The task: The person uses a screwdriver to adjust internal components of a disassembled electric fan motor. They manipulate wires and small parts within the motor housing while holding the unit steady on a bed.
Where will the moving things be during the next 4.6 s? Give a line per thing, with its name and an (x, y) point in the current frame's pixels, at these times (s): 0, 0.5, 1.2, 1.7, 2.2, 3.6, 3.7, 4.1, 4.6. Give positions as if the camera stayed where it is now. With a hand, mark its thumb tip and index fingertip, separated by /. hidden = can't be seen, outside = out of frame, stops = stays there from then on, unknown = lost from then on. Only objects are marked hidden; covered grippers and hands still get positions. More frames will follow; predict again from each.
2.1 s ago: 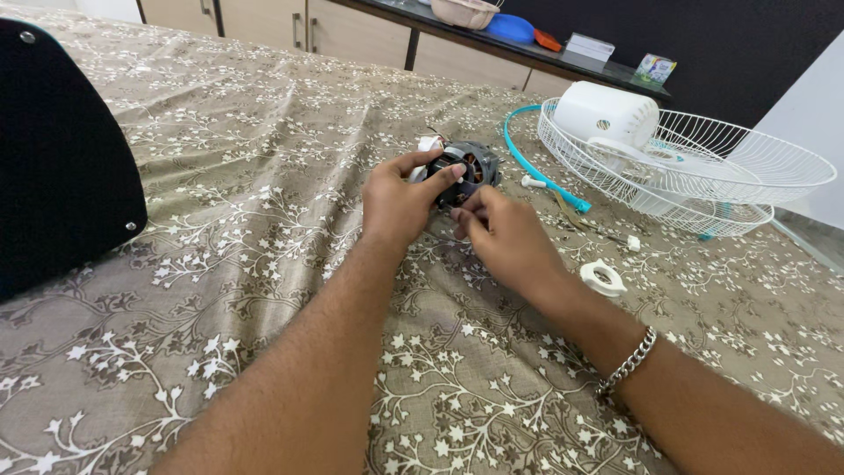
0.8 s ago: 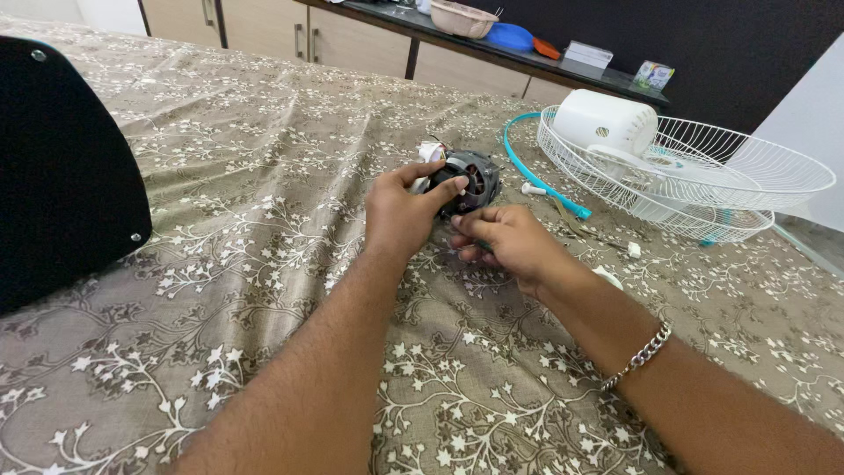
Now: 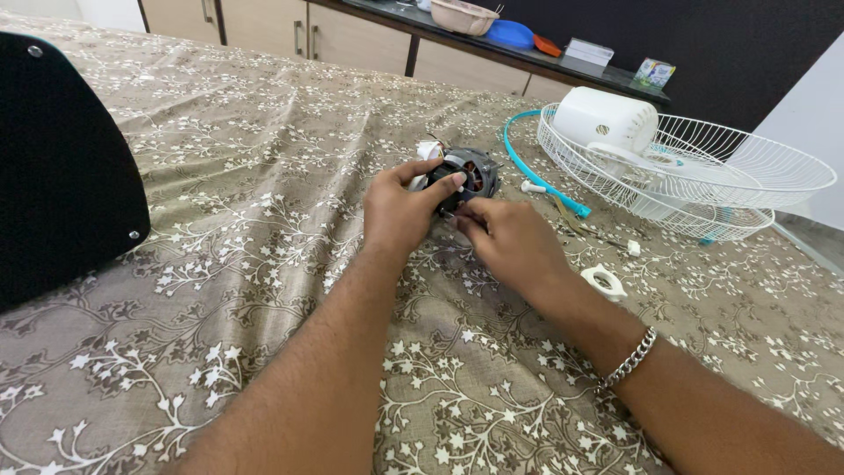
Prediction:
green-handled screwdriver: (473, 223) (478, 238) (571, 200) (561, 232) (554, 228) (504, 170) (495, 167) (490, 171) (496, 163)
left hand: (461, 180)/(438, 165) (459, 179)/(436, 165) (437, 171)/(426, 156) (460, 189)/(431, 158) (450, 183)/(426, 158) (452, 193)/(440, 161) stops
right hand: (458, 223)/(459, 217) (454, 216)/(454, 230) (541, 210)/(548, 222) (534, 253)/(527, 243) (538, 243)/(536, 242) (477, 171)/(467, 168) (470, 176)/(463, 172) (460, 175)/(457, 171) (460, 169)/(476, 172)

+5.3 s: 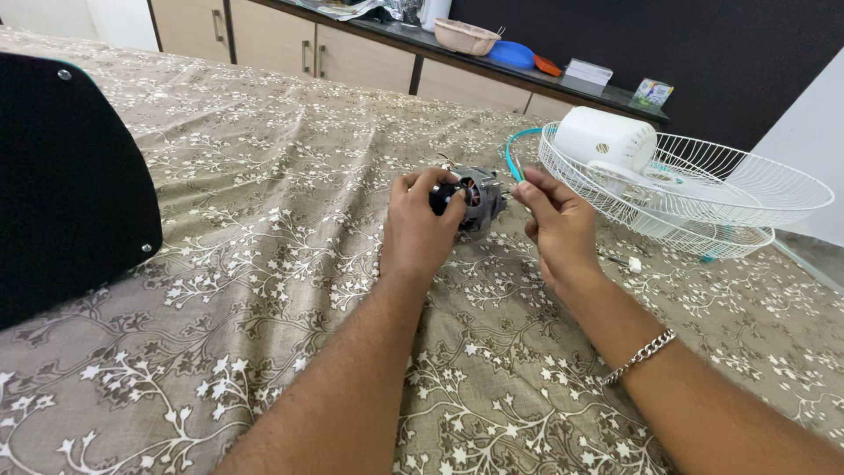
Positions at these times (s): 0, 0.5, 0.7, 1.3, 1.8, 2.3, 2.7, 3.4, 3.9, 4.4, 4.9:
green-handled screwdriver: (524, 178) (512, 193) (505, 201) (509, 205) (508, 209) stops
left hand: (461, 199)/(450, 183) (463, 198)/(450, 182) (466, 199)/(449, 183) (462, 200)/(444, 181) (463, 201)/(443, 181) (466, 197)/(447, 178) (466, 199)/(447, 180) (460, 210)/(446, 180) (462, 215)/(448, 183) stops
right hand: (527, 191)/(525, 176) (505, 205)/(504, 185) (496, 209)/(495, 193) (496, 213)/(495, 199) (495, 213)/(496, 204) (496, 211)/(496, 201) (492, 212)/(507, 196) (495, 215)/(509, 210) (489, 217)/(510, 215) (502, 206)/(508, 213) (497, 217)/(503, 221)

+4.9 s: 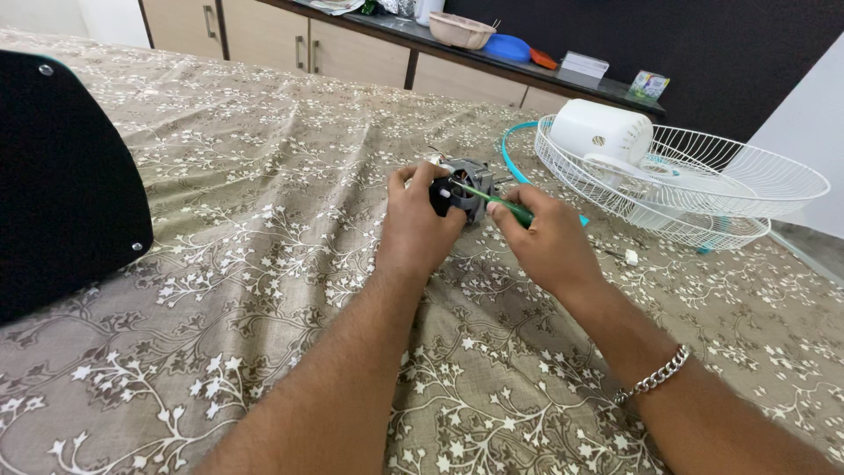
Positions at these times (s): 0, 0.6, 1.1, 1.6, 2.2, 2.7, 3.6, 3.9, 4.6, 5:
green-handled screwdriver: (505, 206) (504, 209) (506, 212) (503, 214) (500, 218) (508, 217) (502, 218) (501, 221) (498, 222) (500, 212)
left hand: (457, 212)/(442, 175) (460, 215)/(448, 174) (459, 215)/(448, 176) (461, 213)/(449, 176) (464, 219)/(454, 177) (467, 222)/(458, 179) (470, 222)/(461, 181) (476, 219)/(463, 179) (473, 224)/(463, 181) (470, 224)/(466, 185)
right hand: (493, 210)/(499, 214) (497, 209)/(506, 213) (490, 207)/(502, 208) (487, 213)/(501, 218) (485, 219)/(500, 216) (495, 209)/(489, 221) stops

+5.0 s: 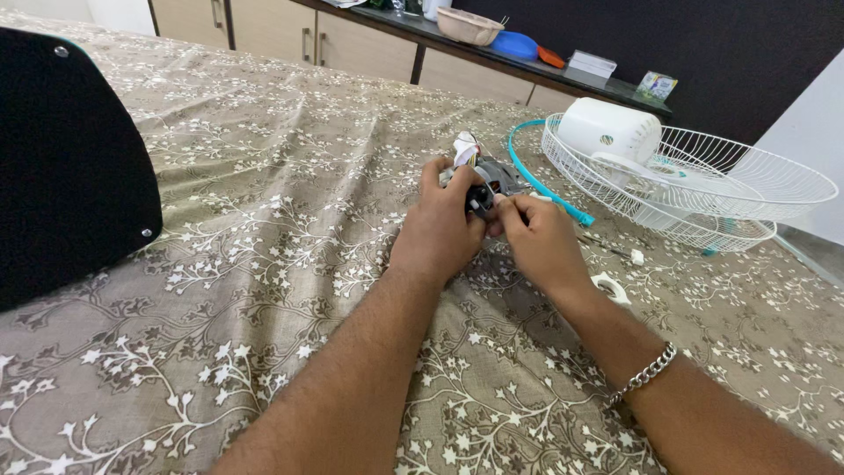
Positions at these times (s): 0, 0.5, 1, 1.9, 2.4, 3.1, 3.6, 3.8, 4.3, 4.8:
grey fan motor with white bracket: (485, 186) (478, 188) (474, 186) (477, 187) (477, 186) (479, 187) (480, 187) (474, 191) stops
green-handled screwdriver: (509, 208) (511, 213) (507, 215) (510, 209) (515, 208) (514, 208) (500, 207) (524, 197) (531, 223) (537, 249)
left hand: (478, 220)/(476, 180) (475, 209)/(462, 169) (467, 206)/(453, 172) (468, 205)/(460, 171) (470, 208)/(464, 169) (471, 211)/(468, 175) (469, 212)/(467, 177) (457, 203)/(455, 171) (414, 179)/(389, 162) (445, 140)/(418, 192)
right hand: (499, 201)/(493, 218) (498, 206)/(497, 212) (489, 213)/(495, 202) (495, 212)/(499, 201) (501, 206)/(504, 193) (501, 203)/(496, 206) (503, 202)/(491, 224) (522, 191)/(513, 206) (557, 211)/(556, 207) (532, 228)/(556, 207)

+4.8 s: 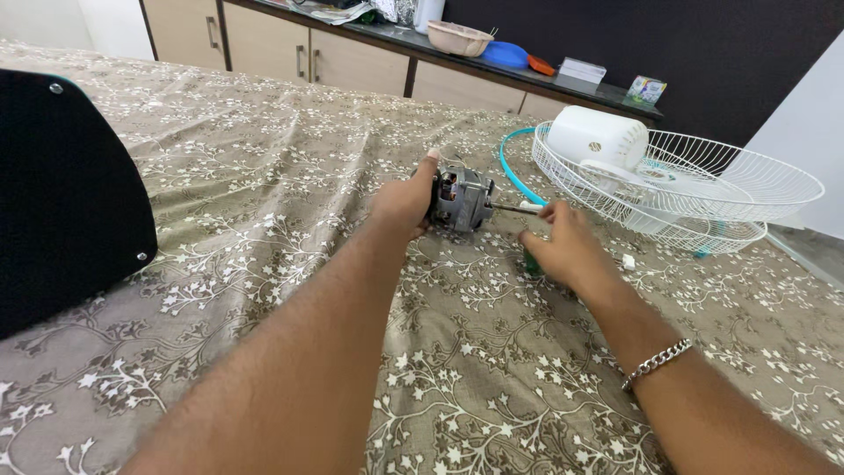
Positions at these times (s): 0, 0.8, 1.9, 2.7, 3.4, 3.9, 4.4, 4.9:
grey fan motor with white bracket: (460, 199) (454, 206) (448, 212) (454, 215) (455, 213) (469, 214) (457, 215) (454, 211)
left hand: (436, 153)/(411, 204) (448, 183)/(416, 165) (394, 161)/(410, 151) (412, 178)/(410, 180) (428, 181)/(401, 183) (454, 193)/(428, 203) (446, 190)/(404, 139) (444, 153)/(422, 134)
right hand: (524, 236)/(547, 215) (518, 227)/(521, 215) (509, 231)/(509, 219) (503, 223)/(521, 220) (477, 233)/(485, 194) (472, 241)/(496, 204) (482, 236)/(488, 193) (489, 233)/(504, 179)

